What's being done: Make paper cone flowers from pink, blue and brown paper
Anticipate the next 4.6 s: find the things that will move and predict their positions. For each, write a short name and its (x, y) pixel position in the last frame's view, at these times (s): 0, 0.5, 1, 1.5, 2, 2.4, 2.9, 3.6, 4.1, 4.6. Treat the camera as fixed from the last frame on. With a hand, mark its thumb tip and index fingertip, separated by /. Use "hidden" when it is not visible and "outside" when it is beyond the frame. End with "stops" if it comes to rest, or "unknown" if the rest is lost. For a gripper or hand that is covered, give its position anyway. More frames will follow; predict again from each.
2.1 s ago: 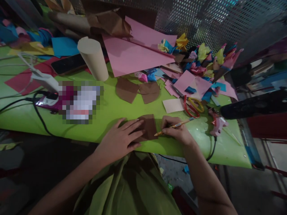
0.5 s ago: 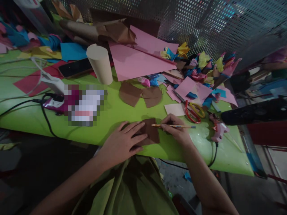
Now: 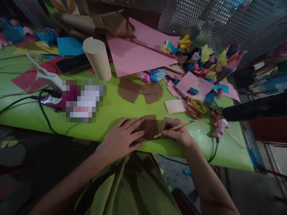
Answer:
yellow pencil: (174, 128) (176, 123) (170, 119) (171, 122) (172, 129) (172, 131) (169, 120) (169, 123) (170, 131) (171, 129)
right hand: (160, 132)/(164, 134) (162, 124)/(165, 126) (157, 116)/(160, 118) (157, 120)/(160, 122) (158, 131)/(161, 133) (158, 135)/(162, 137) (156, 118)/(158, 119) (156, 122)/(158, 123) (155, 134)/(159, 136) (156, 131)/(159, 132)

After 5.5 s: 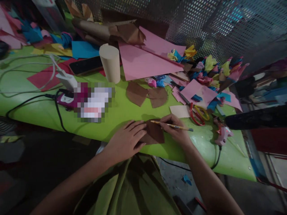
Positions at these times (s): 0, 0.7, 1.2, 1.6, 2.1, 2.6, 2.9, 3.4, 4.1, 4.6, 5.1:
yellow pencil: (172, 125) (173, 136) (175, 125) (170, 124) (170, 127) (170, 134) (169, 136) (169, 126) (168, 130) (168, 138) (167, 130)
left hand: (144, 142)/(147, 133) (141, 141)/(146, 134) (140, 142)/(146, 134) (140, 143)/(145, 134) (139, 144)/(145, 135) (138, 144)/(143, 135) (140, 144)/(143, 135) (139, 144)/(143, 136) (139, 144)/(143, 136) (140, 145)/(142, 137) (137, 145)/(142, 138)
right hand: (159, 123)/(161, 124) (158, 140)/(163, 141) (160, 123)/(163, 126) (157, 120)/(160, 123) (156, 125)/(159, 127) (155, 136)/(160, 138) (155, 138)/(160, 141) (156, 123)/(159, 125) (154, 128)/(156, 130) (153, 141)/(156, 142) (154, 129)/(156, 129)

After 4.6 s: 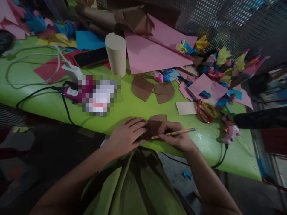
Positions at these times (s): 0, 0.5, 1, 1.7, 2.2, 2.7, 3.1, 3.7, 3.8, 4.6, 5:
yellow pencil: (173, 134) (173, 125) (171, 124) (171, 132) (170, 135) (179, 126) (172, 125) (172, 127) (175, 127) (188, 127) (176, 130)
left hand: (145, 139)/(146, 132) (141, 140)/(146, 132) (140, 141)/(145, 134) (140, 141)/(145, 135) (140, 141)/(145, 135) (148, 146)/(153, 135) (148, 145)/(152, 135) (148, 144)/(152, 135) (149, 144)/(152, 135) (148, 143)/(153, 133) (148, 146)/(151, 135)
right hand: (158, 136)/(161, 138) (160, 125)/(161, 125) (158, 121)/(160, 123) (156, 133)/(158, 136) (156, 138)/(159, 139) (167, 123)/(168, 124) (159, 121)/(161, 123) (159, 122)/(161, 124) (162, 121)/(163, 124) (176, 119)/(177, 124) (162, 125)/(163, 127)

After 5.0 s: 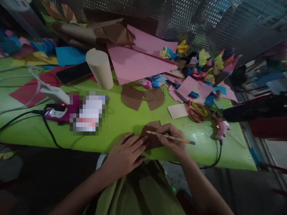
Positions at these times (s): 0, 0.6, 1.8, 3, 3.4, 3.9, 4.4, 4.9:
yellow pencil: (171, 137) (167, 139) (187, 138) (183, 140) (187, 141) (183, 142) (165, 149) (169, 148)
left hand: (146, 157)/(147, 145) (146, 157)/(147, 145) (143, 155)/(148, 146) (142, 154)/(147, 146) (141, 153)/(147, 146) (142, 167)/(146, 151) (142, 167)/(142, 155) (141, 165)/(144, 152)
right hand: (156, 134)/(158, 135) (153, 135)/(155, 137) (171, 129)/(173, 133) (169, 133)/(171, 138) (172, 133)/(174, 137) (167, 136)/(169, 139) (150, 144)/(153, 147) (154, 141)/(156, 144)

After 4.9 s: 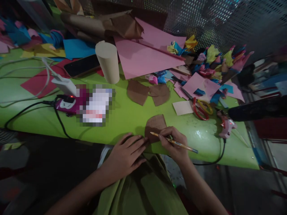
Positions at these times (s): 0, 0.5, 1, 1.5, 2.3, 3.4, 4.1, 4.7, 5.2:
yellow pencil: (174, 142) (187, 138) (190, 139) (180, 145) (174, 147) (179, 148) (173, 151) (189, 146) (201, 147)
right hand: (159, 136)/(161, 138) (174, 130)/(176, 134) (176, 129)/(177, 133) (165, 138)/(167, 140) (160, 140)/(161, 144) (164, 141)/(166, 145) (159, 144)/(161, 148) (176, 138)/(178, 142) (186, 136)/(186, 138)

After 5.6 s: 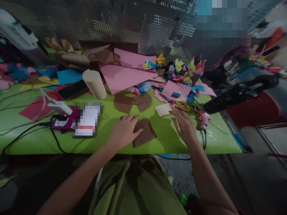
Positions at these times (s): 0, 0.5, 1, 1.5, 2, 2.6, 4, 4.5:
yellow pencil: (178, 124) (173, 120) hidden hidden hidden hidden hidden hidden
brown paper cutout: (143, 133) (143, 132) (151, 93) (150, 89) (147, 96) (149, 102) stops
left hand: (141, 128)/(139, 117) (142, 125)/(141, 122) (142, 87)/(139, 91) (152, 96)/(150, 93) (147, 97)/(147, 96) (140, 91)/(144, 97) (149, 99)/(149, 105) (147, 98)/(148, 100)
right hand: (174, 118)/(168, 112) (181, 116)/(172, 106) (157, 93)/(157, 90) (145, 103)/(142, 97) (152, 96)/(152, 90) (159, 99)/(157, 97) (151, 95)/(150, 102) (149, 99)/(149, 92)

